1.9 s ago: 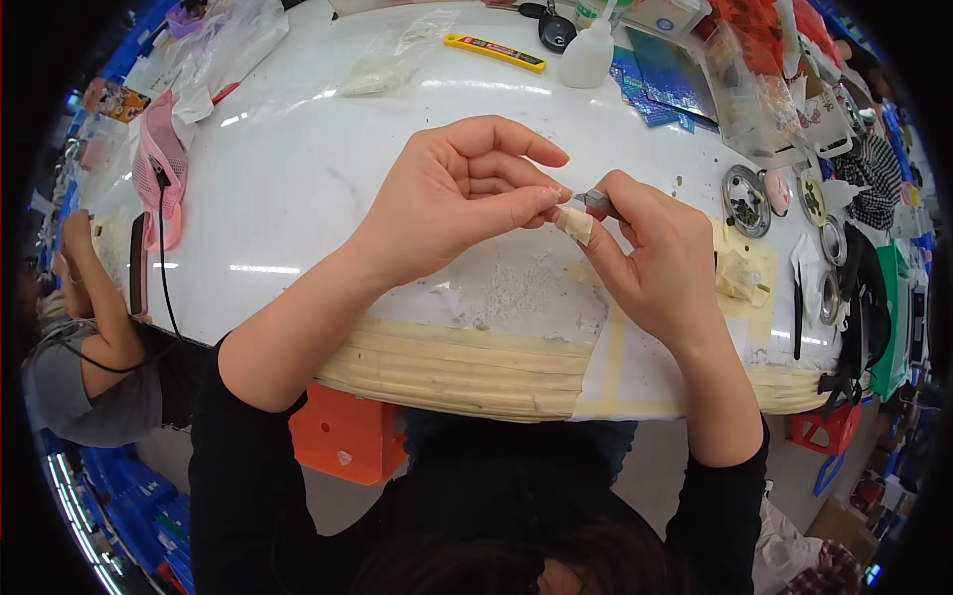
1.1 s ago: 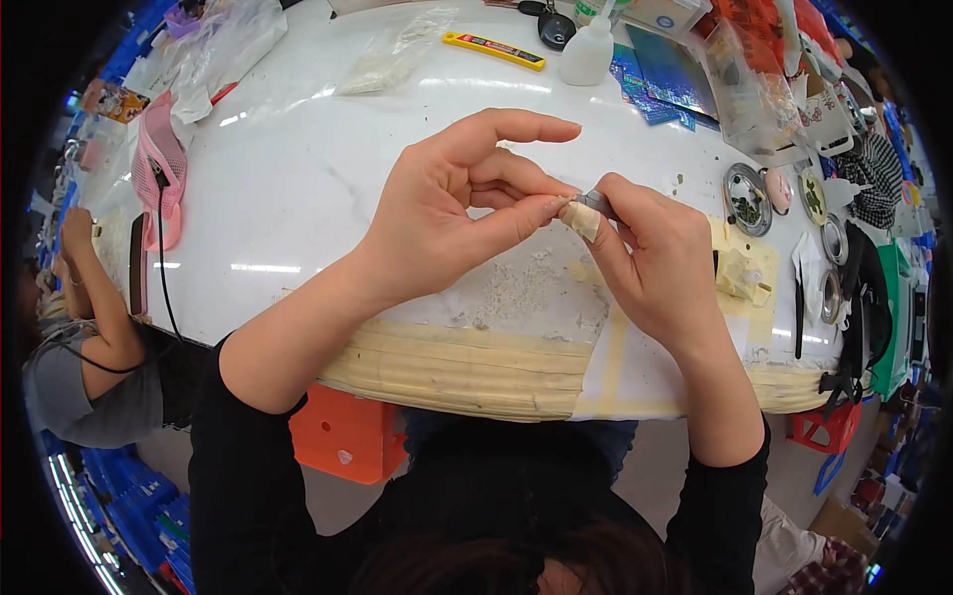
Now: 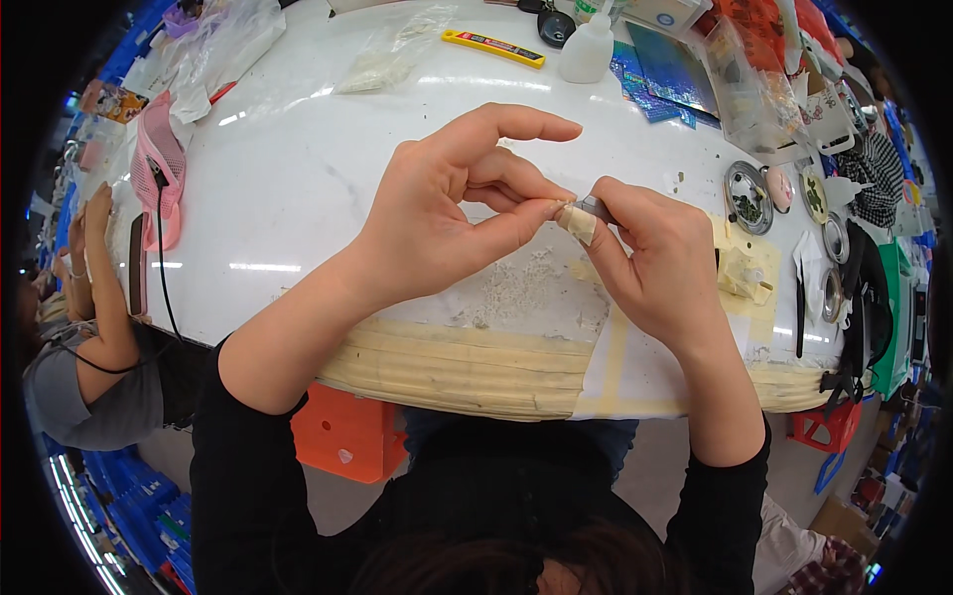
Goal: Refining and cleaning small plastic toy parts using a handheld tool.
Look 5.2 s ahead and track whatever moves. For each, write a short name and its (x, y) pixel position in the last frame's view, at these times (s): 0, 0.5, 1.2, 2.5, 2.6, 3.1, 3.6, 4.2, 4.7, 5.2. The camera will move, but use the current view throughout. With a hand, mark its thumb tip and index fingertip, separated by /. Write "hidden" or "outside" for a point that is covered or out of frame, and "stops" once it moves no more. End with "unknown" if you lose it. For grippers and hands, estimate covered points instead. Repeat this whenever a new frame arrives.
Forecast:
gray metal craft blade: (593, 207) (617, 197) (632, 202) (598, 203) (598, 203) (598, 202) (598, 202) (596, 203) (597, 201) (621, 223)
left hand: (540, 211)/(563, 129) (547, 193)/(545, 134) (561, 227)/(564, 153) (548, 212)/(562, 126) (550, 212)/(564, 127) (549, 211)/(563, 126) (548, 211)/(562, 128) (544, 213)/(561, 130) (547, 207)/(559, 133) (554, 210)/(561, 144)
right hand: (578, 222)/(605, 224) (590, 207)/(604, 210) (585, 210)/(579, 217) (576, 222)/(605, 223) (575, 222)/(603, 223) (575, 221)/(603, 214) (573, 223)/(600, 212) (572, 225)/(607, 212) (576, 222)/(605, 208) (608, 229)/(574, 202)

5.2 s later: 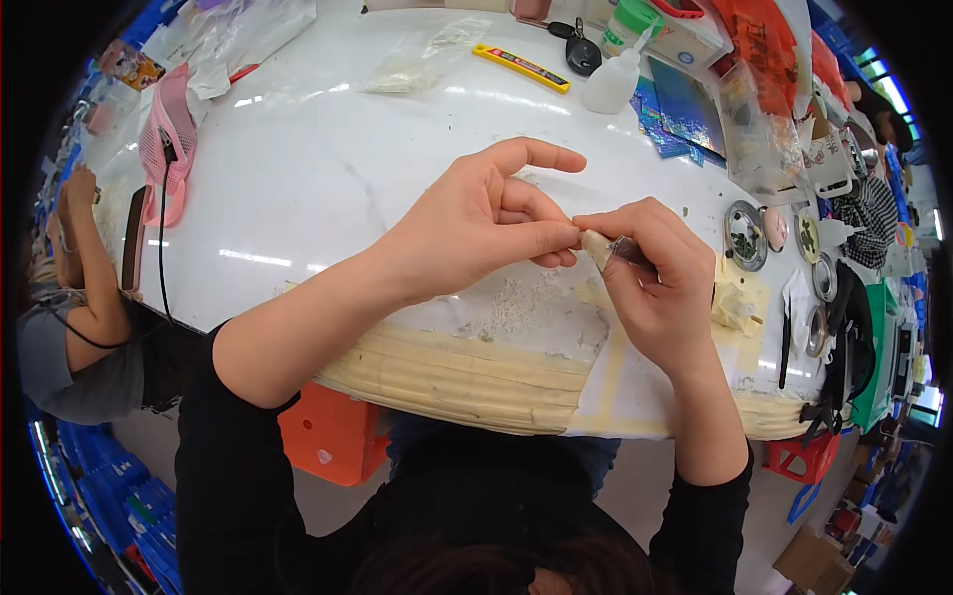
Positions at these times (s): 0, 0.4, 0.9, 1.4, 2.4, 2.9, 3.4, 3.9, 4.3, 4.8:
gray metal craft blade: (630, 251) (660, 263) (650, 252) (639, 248) (607, 233) (607, 234) stops
left hand: (571, 234)/(580, 171) (578, 234)/(599, 243) (573, 236)/(575, 228) (557, 233)/(577, 222) (561, 229)/(579, 216) (558, 228)/(578, 217) (554, 229)/(582, 221) (556, 230)/(576, 219) stops
right hand: (616, 256)/(588, 228) (612, 256)/(601, 227) (609, 249)/(600, 223) (602, 248)/(600, 231) (579, 243)/(613, 246) (583, 246)/(615, 250) stops

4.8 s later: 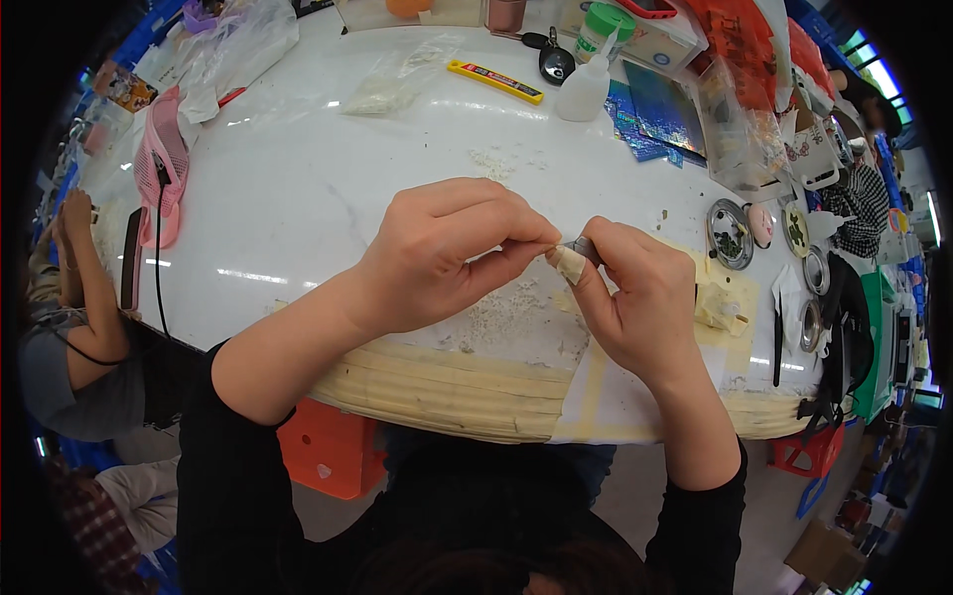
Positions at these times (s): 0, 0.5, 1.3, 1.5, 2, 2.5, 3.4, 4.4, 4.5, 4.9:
gray metal craft blade: (584, 248) (581, 252) (599, 219) (603, 215) (604, 216) (605, 217) (602, 239) (621, 259) (624, 257) (630, 250)
tiny cream plastic part: (558, 244) (545, 223) hidden hidden hidden hidden hidden hidden hidden hidden
tiny cream plastic part: hidden hidden hidden hidden (532, 259) (521, 261) (547, 235) (554, 228) (553, 226) (552, 234)
left hand: (525, 241)/(545, 235) (533, 231)/(536, 227) (494, 248)/(490, 233) (509, 306)/(524, 276) (520, 267)/(515, 255) (510, 269)/(499, 258) (536, 236)/(544, 187) (545, 228)/(549, 245) (546, 228)/(550, 248) (537, 232)/(546, 263)
right hand: (561, 258)/(591, 264) (564, 264)/(591, 269) (567, 230)/(613, 252) (571, 223)/(613, 249) (571, 222)/(614, 248) (571, 225)/(615, 250) (580, 250)/(560, 218) (590, 260)/(561, 225) (592, 262)/(562, 228) (577, 251)/(560, 232)

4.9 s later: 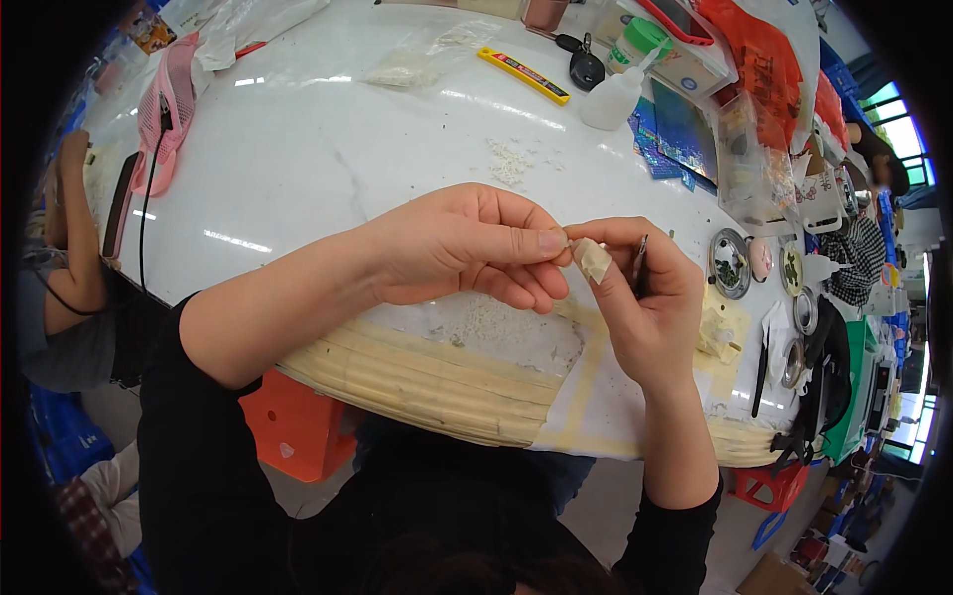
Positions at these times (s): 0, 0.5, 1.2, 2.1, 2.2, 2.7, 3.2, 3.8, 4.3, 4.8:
gray metal craft blade: (640, 263) (624, 264) (617, 262) (597, 244) (597, 243) (596, 246) (595, 251) (598, 252) (595, 249) (621, 244)
tiny cream plastic part: (566, 235) (571, 235) (567, 229) (571, 236) (572, 237) (576, 239) (573, 246) (575, 244) (575, 244) (558, 211)
left hand: (553, 230)/(556, 264) (556, 249)/(562, 246) (546, 242)/(549, 239) (537, 239)/(560, 228) (537, 237)/(565, 228) (538, 240)/(567, 229) (533, 244)/(568, 234) (536, 243)/(567, 234) (534, 242)/(567, 236) (548, 217)/(547, 220)
right hand: (586, 257)/(573, 234) (591, 260)/(584, 241) (589, 261)/(582, 238) (567, 247)/(602, 258) (570, 247)/(605, 258) (567, 249)/(603, 262) (576, 261)/(601, 270) (572, 260)/(603, 268) (571, 259)/(600, 267) (590, 256)/(600, 249)

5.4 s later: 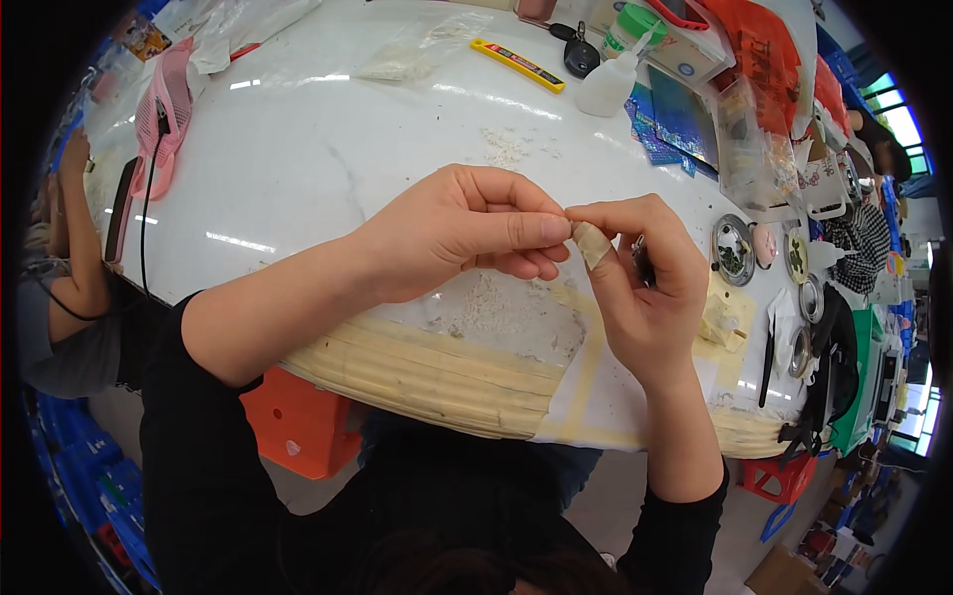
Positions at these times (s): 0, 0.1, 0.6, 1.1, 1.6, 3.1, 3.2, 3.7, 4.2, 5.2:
gray metal craft blade: (642, 259) (641, 264) (642, 262) (628, 260) (602, 225) (595, 228) (595, 228) (592, 232) (598, 225) (638, 242)
tiny cream plastic part: (569, 219) (568, 221) (570, 218) (568, 223) (569, 217) (568, 223) (567, 223) (553, 196) hidden hidden
left hand: (551, 219)/(560, 232) (549, 220)/(562, 233) (553, 222)/(557, 229) (544, 237)/(551, 227) (537, 231)/(554, 220) (529, 226)/(559, 216) (525, 229)/(557, 215) (521, 203)/(535, 193) (511, 195)/(508, 189) (559, 217)/(554, 233)
right hand: (597, 249)/(579, 221) (588, 253)/(577, 224) (588, 250)/(582, 225) (585, 259)/(587, 229) (567, 254)/(588, 228) (572, 243)/(602, 243) (572, 242)/(603, 241) (576, 241)/(600, 246) (579, 233)/(608, 245) (575, 246)/(585, 231)

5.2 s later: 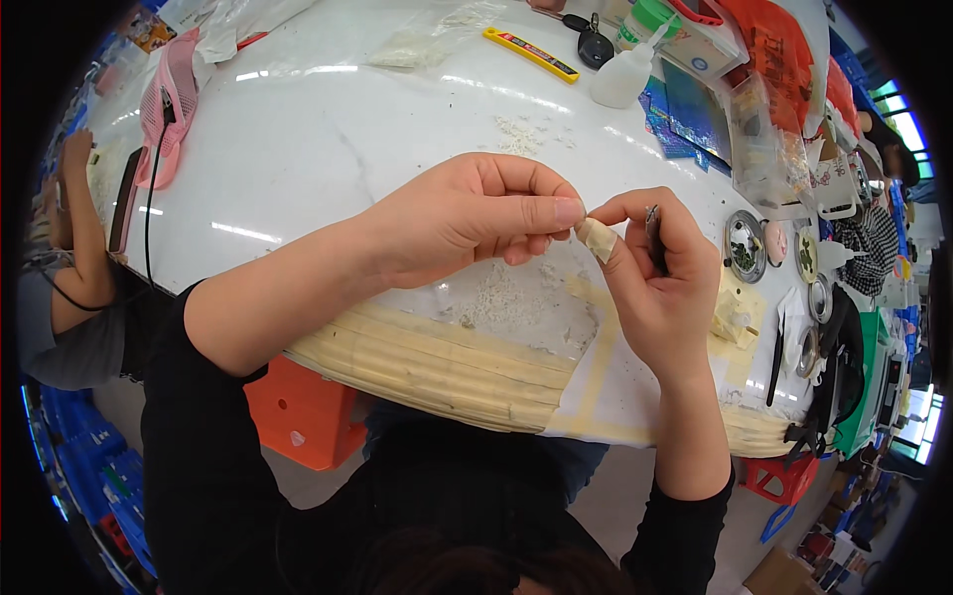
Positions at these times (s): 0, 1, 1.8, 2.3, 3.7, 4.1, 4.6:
gray metal craft blade: (654, 235) (647, 228) (644, 236) (638, 231) (604, 219) stops
left hand: (575, 207)/(570, 223) (570, 216)/(577, 216) (565, 220)/(569, 210) (557, 222)/(561, 210) (550, 216)/(564, 207) (547, 218)/(560, 211) (555, 217)/(557, 211)
right hand: (590, 237)/(601, 222) (583, 237)/(602, 215) (604, 240)/(600, 212) (600, 243)/(599, 215) (590, 231)/(612, 232) stops

